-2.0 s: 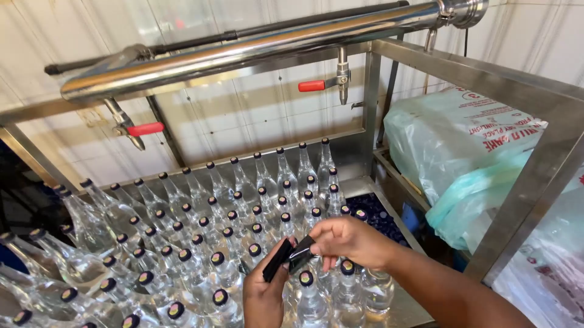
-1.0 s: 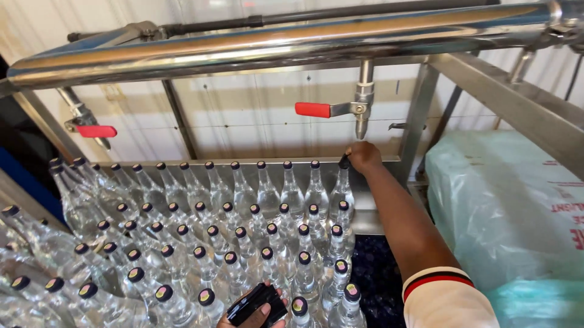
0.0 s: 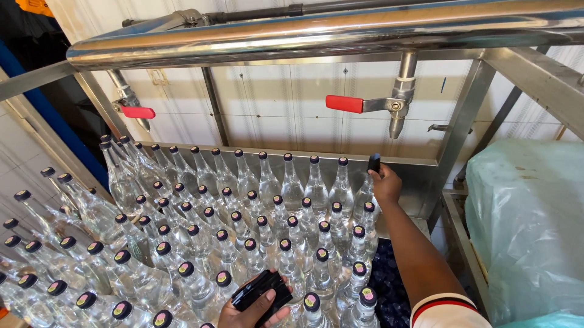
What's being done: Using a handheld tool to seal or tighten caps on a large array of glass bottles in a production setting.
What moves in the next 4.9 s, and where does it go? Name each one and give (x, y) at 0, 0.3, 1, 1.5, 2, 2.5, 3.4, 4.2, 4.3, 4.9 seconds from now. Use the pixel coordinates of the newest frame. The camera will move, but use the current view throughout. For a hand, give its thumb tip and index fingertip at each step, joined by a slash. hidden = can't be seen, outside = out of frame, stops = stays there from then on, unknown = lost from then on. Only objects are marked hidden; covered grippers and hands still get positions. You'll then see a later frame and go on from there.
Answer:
stack of black shrink sleeves: (261, 295) (256, 289) (240, 283) (238, 279) (254, 292) (252, 301) (248, 305) (200, 284) (190, 284) (169, 288)
black shrink sleeve: hidden hidden (260, 273) (266, 272) (349, 158) (343, 153) (343, 165) (336, 168) stops
black shrink sleeve: hidden hidden hidden hidden hidden hidden hidden (195, 277) (176, 278) (161, 288)
left hand: (270, 288)/(270, 278) (267, 281)/(262, 274) (249, 289)/(251, 270) (247, 280)/(245, 267) (255, 289)/(257, 283) (254, 299)/(252, 292) (252, 301)/(249, 293) (208, 285)/(217, 271) (199, 287)/(210, 274) (174, 293)/(187, 268)
right hand: (370, 168)/(376, 163) (365, 174)/(385, 169) (263, 267)/(258, 277) (285, 259)/(275, 251) (359, 152)/(352, 152) (337, 161)/(348, 136) (339, 171)/(348, 160) (213, 275)/(209, 256) (198, 271)/(209, 262) (189, 281)/(190, 280)

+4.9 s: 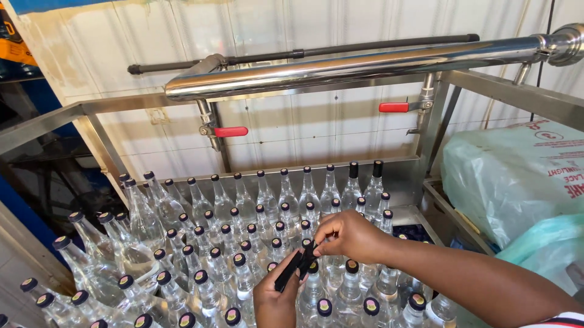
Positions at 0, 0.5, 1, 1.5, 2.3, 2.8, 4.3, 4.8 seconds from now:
stack of black shrink sleeves: (288, 271) (289, 264) (285, 277) (286, 283) (284, 286) (252, 276) (234, 260) (245, 262)
black shrink sleeve: (308, 255) (327, 178) (331, 164) (327, 162) (330, 171) stops
black shrink sleeve: hidden hidden hidden hidden hidden hidden (246, 254) (314, 172)
left hand: (297, 272)/(297, 251) (296, 260)/(293, 252) (293, 269)/(292, 267) (294, 275)/(290, 269) (292, 278)/(287, 271) (261, 268)/(259, 265) (238, 263)/(241, 247) (247, 262)/(248, 258)
right hand: (313, 254)/(315, 252) (335, 172)/(332, 170) (336, 158)/(333, 157) (325, 170)/(329, 147) (324, 177)/(333, 173) (271, 247)/(263, 241) (265, 248)/(267, 240) (323, 170)/(322, 170)

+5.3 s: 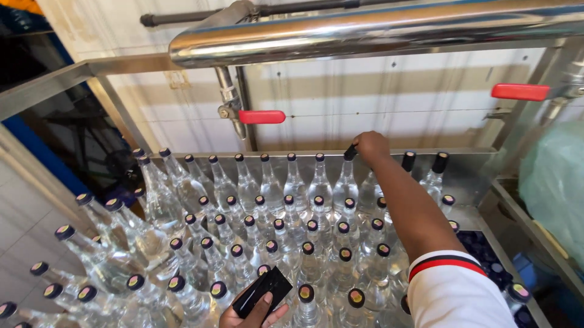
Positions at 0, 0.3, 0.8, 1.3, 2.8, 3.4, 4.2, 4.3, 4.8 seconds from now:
stack of black shrink sleeves: (262, 293) (259, 301) (261, 306) (259, 312) (224, 298) (181, 305) (224, 293) (231, 292) (225, 305)
black shrink sleeve: (350, 151) (348, 150) (349, 149) (350, 149) (350, 165) stops
black shrink sleeve: hidden hidden hidden hidden hidden (204, 309) (334, 162) (337, 160) (321, 155)
left hand: (267, 291)/(263, 285) (265, 300)/(260, 292) (266, 306)/(262, 296) (263, 311)/(259, 300) (233, 298)/(235, 284) (180, 319)/(198, 301) (222, 297)/(228, 286) (228, 295)/(232, 284) (225, 306)/(228, 293)
right hand: (360, 145)/(353, 146) (339, 146)/(349, 128) (338, 157)/(354, 148) (341, 157)/(355, 146) (246, 311)/(241, 285) (202, 300)/(189, 280) (342, 159)/(340, 161) (344, 157)/(341, 158) (326, 141)/(326, 143)

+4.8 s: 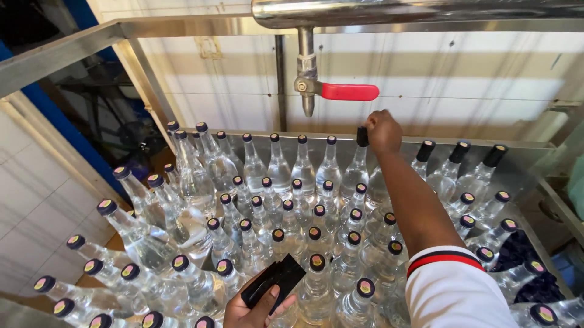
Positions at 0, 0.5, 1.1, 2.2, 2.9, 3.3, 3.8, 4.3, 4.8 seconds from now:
stack of black shrink sleeves: (272, 283) (269, 289) (268, 290) (270, 294) (218, 279) (163, 294) (224, 282) (231, 280) (227, 288)
black shrink sleeve: (362, 137) (364, 134) (366, 135) (362, 147) (359, 151) stops
black shrink sleeve: hidden hidden hidden hidden hidden (186, 290) (329, 174) (341, 140) (330, 139)
left hand: (274, 285)/(272, 271) (270, 292)/(266, 276) (271, 294)/(266, 277) (274, 297)/(267, 278) (221, 285)/(231, 269) (167, 303)/(180, 281) (221, 291)/(227, 271) (232, 281)/(240, 268) (227, 292)/(234, 276)
right hand: (370, 122)/(369, 124) (356, 140)/(375, 125) (360, 145)/(372, 125) (358, 155)/(370, 138) (229, 262)/(231, 265) (191, 284)/(194, 283) (335, 174)/(335, 169) (354, 138)/(345, 139) (320, 127)/(341, 120)

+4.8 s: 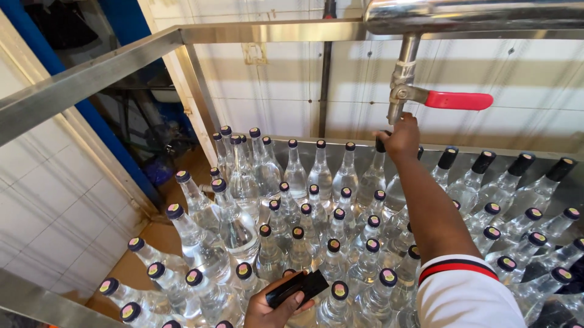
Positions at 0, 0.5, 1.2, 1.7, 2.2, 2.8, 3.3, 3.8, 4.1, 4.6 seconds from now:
stack of black shrink sleeves: (297, 289) (296, 289) (294, 287) (254, 267) (218, 281) (228, 273) (257, 281) (248, 289) (249, 286) (246, 284)
black shrink sleeve: (381, 142) (382, 140) (378, 152) stops
black shrink sleeve: hidden hidden hidden hidden (216, 302) (278, 221) (355, 145) (345, 143) (347, 140) (346, 151)
left hand: (300, 293)/(300, 278) (300, 293)/(299, 277) (298, 289)/(294, 274) (263, 268)/(264, 254) (222, 288)/(236, 272) (230, 278)/(236, 262) (264, 284)/(267, 269) (254, 285)/(262, 276) (254, 286)/(262, 275) (250, 282)/(255, 272)
right hand: (372, 130)/(395, 123) (369, 149)/(388, 138) (375, 165)/(391, 149) (266, 262)/(276, 254) (243, 278)/(232, 251) (320, 209)/(310, 209) (367, 141)/(364, 139) (348, 132)/(358, 123) (343, 149)/(362, 130) (344, 162)/(360, 147)

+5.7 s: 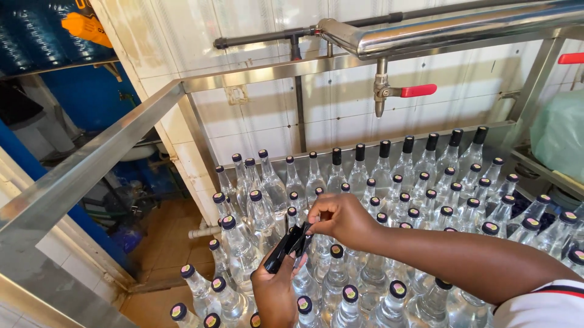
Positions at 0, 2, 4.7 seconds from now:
stack of black shrink sleeves: (283, 250) (287, 277) hidden
black shrink sleeve: (303, 240) (310, 160) (306, 159)
left hand: (291, 252)/(290, 243) (293, 274)/(287, 268) unknown
right hand: (306, 230)/(311, 226) (316, 170)/(318, 171) (276, 163)/(288, 142)

